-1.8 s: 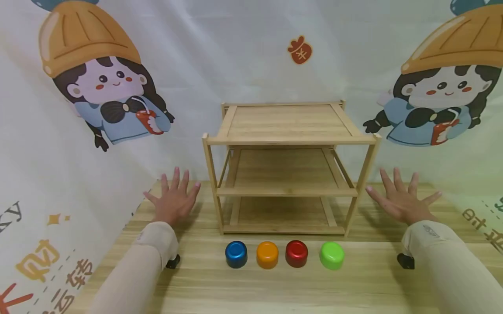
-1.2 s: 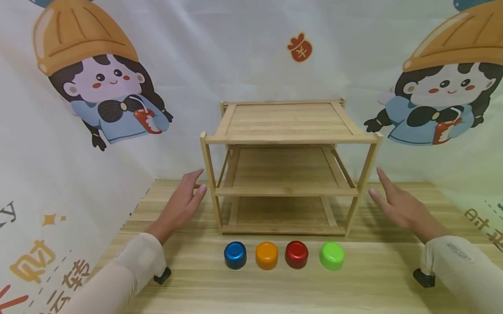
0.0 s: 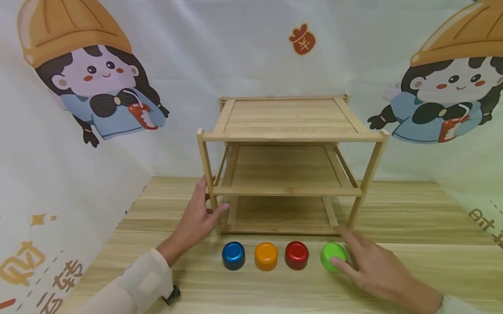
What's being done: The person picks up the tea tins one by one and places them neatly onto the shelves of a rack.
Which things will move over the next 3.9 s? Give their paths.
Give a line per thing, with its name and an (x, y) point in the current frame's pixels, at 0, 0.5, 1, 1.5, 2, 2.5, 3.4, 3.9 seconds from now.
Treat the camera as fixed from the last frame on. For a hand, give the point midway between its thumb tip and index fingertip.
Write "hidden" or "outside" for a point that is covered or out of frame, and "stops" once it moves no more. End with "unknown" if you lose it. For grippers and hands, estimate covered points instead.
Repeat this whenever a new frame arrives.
green tea tin: (333, 257) (333, 257) (332, 256) (334, 256) (336, 251) (339, 253) (341, 237) (345, 230)
right hand: (321, 236) (314, 245) (314, 248) (316, 247) (318, 240) (321, 242) (320, 229) (325, 222)

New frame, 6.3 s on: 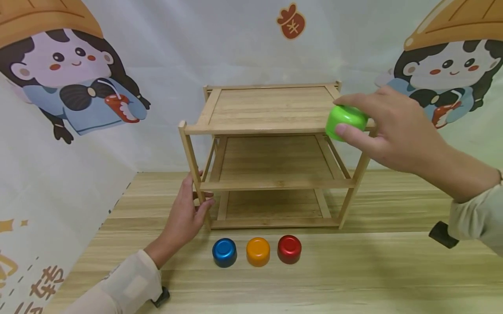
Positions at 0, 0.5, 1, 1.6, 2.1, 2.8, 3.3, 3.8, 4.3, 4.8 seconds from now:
green tea tin: (347, 123) (347, 109) (349, 105) (344, 107) stops
right hand: (325, 121) (328, 105) (328, 101) (324, 104) (322, 106) (328, 98) (348, 88) (337, 122) (315, 163) (303, 185)

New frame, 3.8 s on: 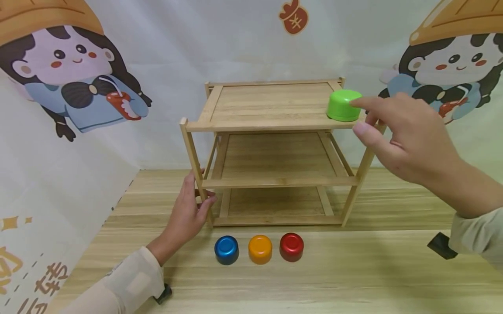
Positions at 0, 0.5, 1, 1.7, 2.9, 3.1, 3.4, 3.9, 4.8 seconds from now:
right hand: (341, 119) (318, 160) (305, 183) (287, 211) (277, 232) (276, 234) (276, 236) stops

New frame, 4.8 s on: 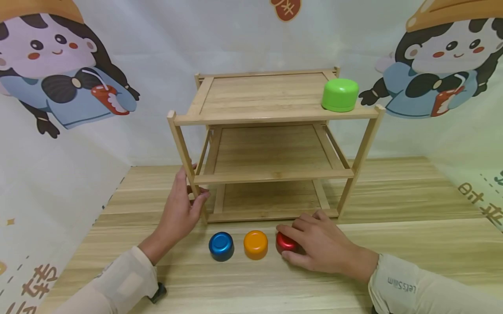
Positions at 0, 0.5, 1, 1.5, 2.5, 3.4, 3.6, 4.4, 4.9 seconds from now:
red tea tin: (288, 242) (289, 242) (289, 242) (291, 242) (299, 230) (306, 203) (308, 196) (315, 150) (313, 130)
right hand: (273, 235) (273, 235) (273, 236) (275, 235) (281, 221) (284, 197) (288, 189) (295, 148) (294, 128)

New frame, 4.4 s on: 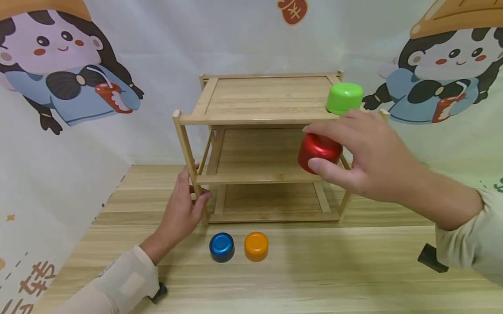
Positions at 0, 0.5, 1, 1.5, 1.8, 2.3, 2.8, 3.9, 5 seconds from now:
red tea tin: (320, 153) (318, 132) (321, 97) (315, 82) (311, 86) (309, 94) (309, 98) stops
right hand: (300, 149) (299, 130) (302, 97) (296, 81) (292, 85) (289, 92) (291, 94) (292, 89) (303, 127)

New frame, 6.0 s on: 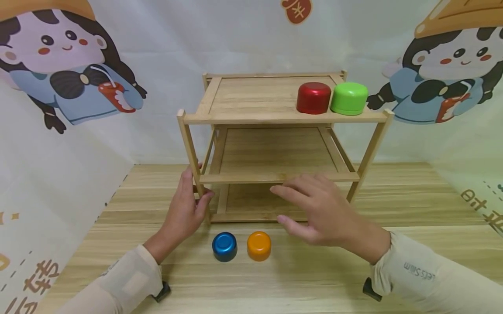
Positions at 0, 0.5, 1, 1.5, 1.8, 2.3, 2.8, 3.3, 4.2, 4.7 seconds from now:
orange tea tin: (259, 245) (259, 245) (259, 245) (259, 245) (258, 245) (259, 246) (258, 246) (260, 247) (271, 249) (273, 228)
right hand: (267, 200) (259, 212) (250, 225) (246, 235) (245, 239) (244, 241) (244, 243) (246, 242) (255, 242) (256, 222)

